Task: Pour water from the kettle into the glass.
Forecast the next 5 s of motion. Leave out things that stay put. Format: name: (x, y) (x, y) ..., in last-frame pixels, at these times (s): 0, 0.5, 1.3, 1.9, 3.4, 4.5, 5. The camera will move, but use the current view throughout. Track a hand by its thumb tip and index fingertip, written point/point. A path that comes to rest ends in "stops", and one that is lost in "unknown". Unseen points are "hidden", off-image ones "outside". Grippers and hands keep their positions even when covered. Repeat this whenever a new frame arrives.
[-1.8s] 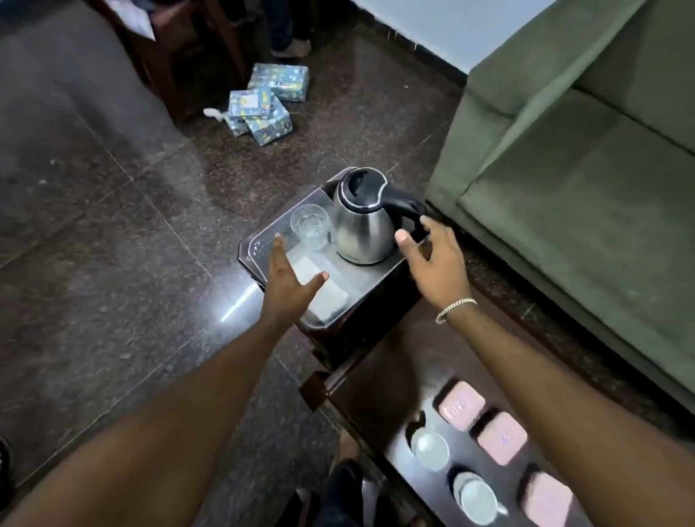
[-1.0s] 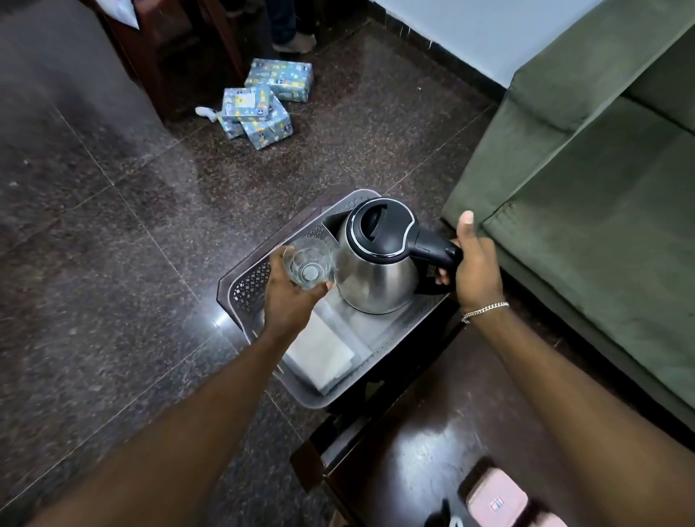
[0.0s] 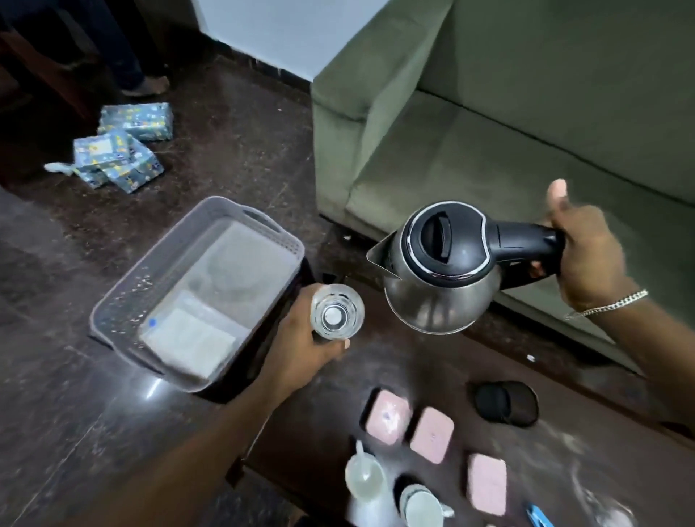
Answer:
steel electric kettle: (445, 267) (555, 333) (553, 360) (545, 354) (545, 351) (520, 328) (408, 272)
clear drinking glass: (337, 312) (438, 357) (446, 364) (438, 362) stops
left hand: (347, 346)/(332, 292) (437, 388)/(440, 340) (448, 393)/(445, 350) (438, 393)/(434, 347) (439, 394)/(434, 348) (423, 380)/(400, 304) (317, 333)/(281, 261)
right hand: (556, 181)/(516, 247) (614, 256)/(616, 315) (538, 304)/(564, 335) (522, 303)/(553, 326) (530, 303)/(553, 327) (572, 279)/(572, 308) (477, 210)/(474, 247)

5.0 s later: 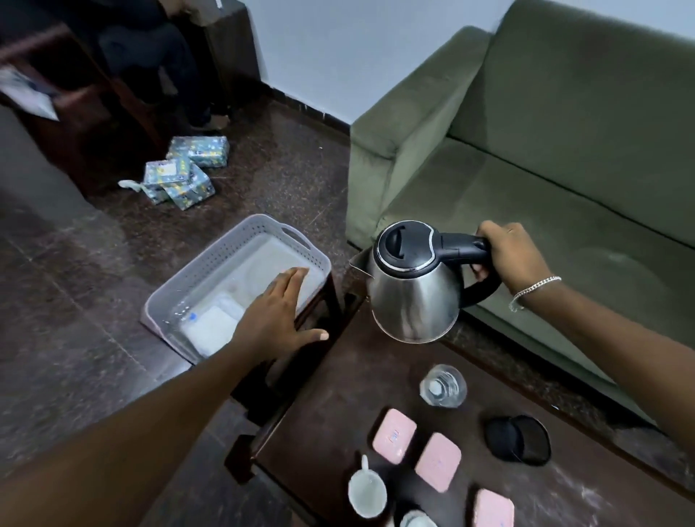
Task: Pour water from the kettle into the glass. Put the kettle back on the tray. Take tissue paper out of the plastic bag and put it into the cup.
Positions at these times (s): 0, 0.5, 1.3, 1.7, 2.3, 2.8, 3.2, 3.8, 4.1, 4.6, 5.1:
steel electric kettle: (414, 283) (282, 224) (267, 255) stops
clear plastic bag with blue zip: (213, 326) (213, 326) (213, 326) (213, 326) (213, 326) (214, 327) (234, 308) (431, 363) (474, 408) (509, 431) (528, 421)
white tissue paper: (213, 329) (213, 329) (213, 329) (213, 329) (213, 329) (209, 328) (227, 309) (430, 364) (495, 414) (535, 450) (543, 438)
left hand: (329, 333)/(304, 268) (250, 308)/(223, 258) (231, 322)/(209, 278) (226, 331)/(211, 288) (211, 330)/(204, 291) (195, 315)/(179, 313) (213, 290)/(203, 289) (411, 356)/(423, 350) (465, 396)/(462, 404) (514, 395)/(491, 401) (537, 399)/(518, 416)
right hand: (477, 232)/(473, 264) (338, 188)/(332, 206) (310, 222)/(309, 237) (312, 222)/(310, 238) (219, 298)/(232, 297) (226, 337)/(241, 310) (245, 323)/(250, 323) (435, 383)/(423, 374) (520, 404)/(509, 394) (534, 428)/(549, 424) (523, 418)/(532, 401)

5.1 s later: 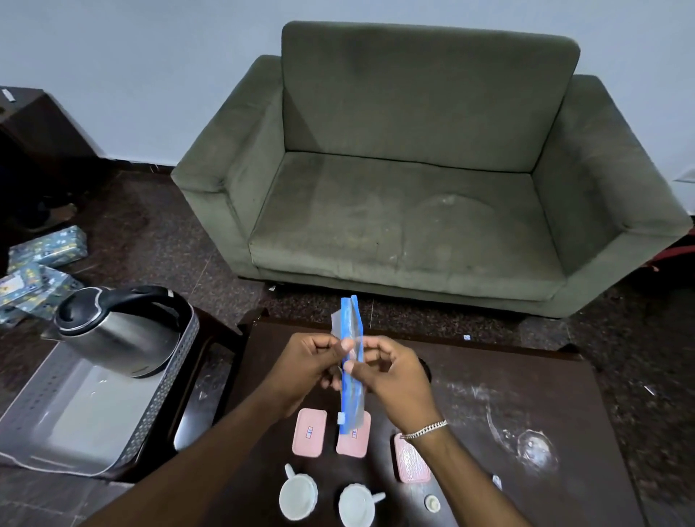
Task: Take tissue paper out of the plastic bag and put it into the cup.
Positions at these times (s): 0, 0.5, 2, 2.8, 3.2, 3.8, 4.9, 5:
clear plastic bag with blue zip: (351, 364) (368, 361) (369, 401) (357, 391) (364, 391) (366, 380) (349, 359) (348, 358)
white tissue paper: (373, 371) (368, 358) (374, 339) (398, 358) (402, 370) (399, 363) (417, 375) (412, 375)
left hand: (352, 343)/(348, 364) (327, 352)/(346, 331) (351, 365)/(366, 321) (335, 364)/(348, 323) (345, 366)/(361, 327) (342, 367)/(359, 335) (329, 368)/(346, 335) (328, 367)/(345, 334)
right hand: (347, 364)/(349, 347) (411, 361)/(392, 349) (375, 366)/(364, 366) (411, 357)/(411, 353) (422, 362)/(427, 358) (422, 353)/(398, 345) (436, 372)/(420, 365) (429, 372)/(416, 363)

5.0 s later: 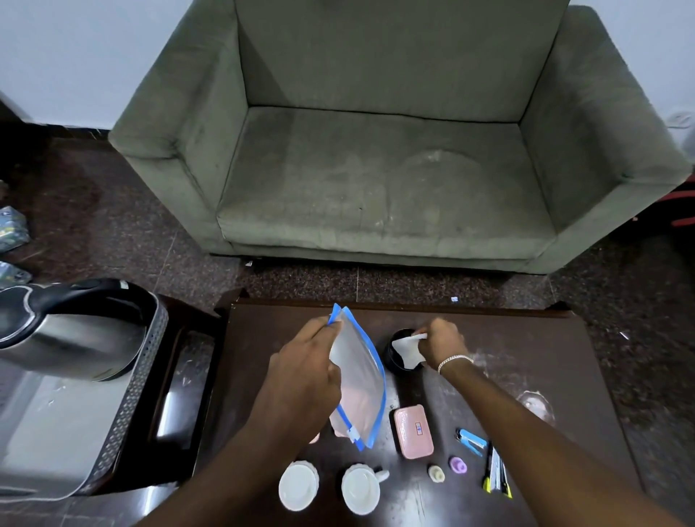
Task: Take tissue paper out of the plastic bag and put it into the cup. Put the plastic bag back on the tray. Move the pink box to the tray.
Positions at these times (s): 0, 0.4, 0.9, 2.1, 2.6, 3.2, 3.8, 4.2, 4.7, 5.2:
clear plastic bag with blue zip: (357, 377) (349, 373) (362, 364) (368, 366) (324, 375) (109, 435) (52, 439) (51, 430) stops
left hand: (323, 362)/(339, 321) (320, 360)/(329, 318) (327, 347)/(324, 319) (308, 353)/(319, 317) (273, 337)/(263, 335) (58, 452)/(52, 407) (19, 466)/(20, 410) (48, 473)/(54, 434) (95, 434)/(83, 380) (274, 405)/(271, 348)
right hand: (428, 347)/(413, 338) (429, 337)/(440, 305) (403, 413)/(385, 394) (417, 364)/(417, 333) (370, 347)/(383, 349) (153, 441)/(142, 418) (78, 444)/(77, 437) (78, 456)/(78, 447) (117, 428)/(131, 375) (296, 411)/(309, 366)

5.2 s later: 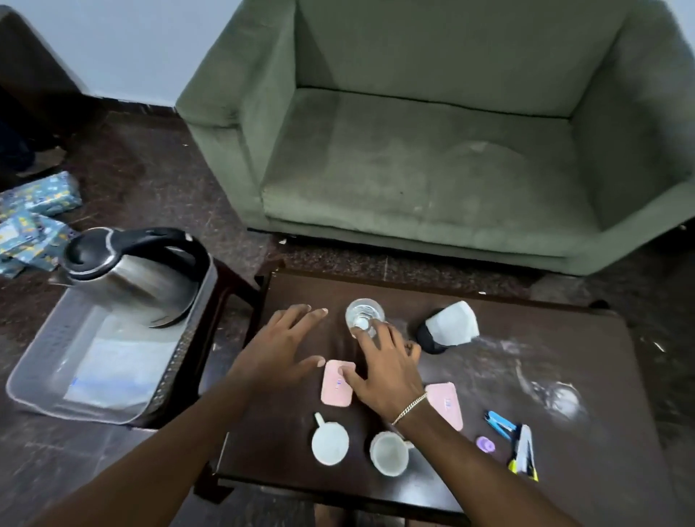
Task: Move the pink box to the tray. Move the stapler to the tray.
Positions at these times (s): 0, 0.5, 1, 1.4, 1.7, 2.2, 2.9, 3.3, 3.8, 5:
small pink box: (338, 382) (338, 382) (347, 384) (296, 363) (141, 351) (103, 375) (111, 378) (106, 372) stops
small pink box: (386, 386) (386, 386) (381, 383) (346, 376) (207, 356) (133, 370) (140, 380) stops
small pink box: (445, 405) (445, 405) (445, 405) (445, 405) (445, 405) (445, 405) (445, 405) (445, 405) (445, 405) (453, 417)
left hand: (323, 360)/(322, 308) (359, 407)/(365, 351) (340, 408)/(353, 357) (291, 391)/(303, 333) (139, 386)/(148, 317) (91, 400)/(116, 340) (100, 407)/(126, 344) (99, 397)/(117, 330) (265, 362)/(260, 316) (446, 433)/(458, 382)
right hand: (343, 368)/(355, 329) (394, 409)/(404, 365) (386, 410)/(383, 373) (340, 407)/(352, 364) (192, 393)/(210, 340) (130, 391)/(135, 347) (125, 400)/(142, 352) (134, 397)/(140, 350) (283, 369)/(293, 337) (525, 455)/(535, 445)

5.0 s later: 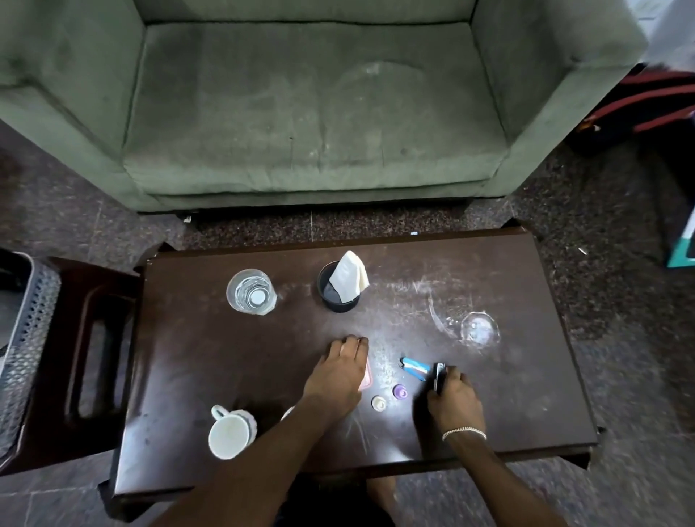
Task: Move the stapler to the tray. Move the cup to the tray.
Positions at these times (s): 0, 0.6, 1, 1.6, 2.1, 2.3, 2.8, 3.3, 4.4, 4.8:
small pink box: (363, 373) (264, 363) outside outside outside outside outside stops
grey and yellow stapler: (439, 377) (343, 372) (76, 390) outside outside outside outside stops
white cup: (231, 434) (231, 434) (231, 434) (231, 434) (231, 434) (231, 434) (231, 434) (231, 434) (232, 428) (122, 399)
white cup: (288, 413) (288, 413) (288, 413) (288, 413) (288, 413) (288, 413) (288, 413) (288, 413) (282, 426) (171, 401)
left hand: (355, 392)/(362, 336) (262, 388)/(262, 319) outside outside outside outside outside (202, 466)/(212, 402) (223, 446)/(233, 426) (123, 429)/(126, 376)
right hand: (435, 393)/(446, 380) (343, 381)/(350, 362) (89, 396)/(94, 362) outside outside outside outside/(8, 364) (242, 459)/(258, 410) (288, 453)/(283, 405) (177, 430)/(172, 372)

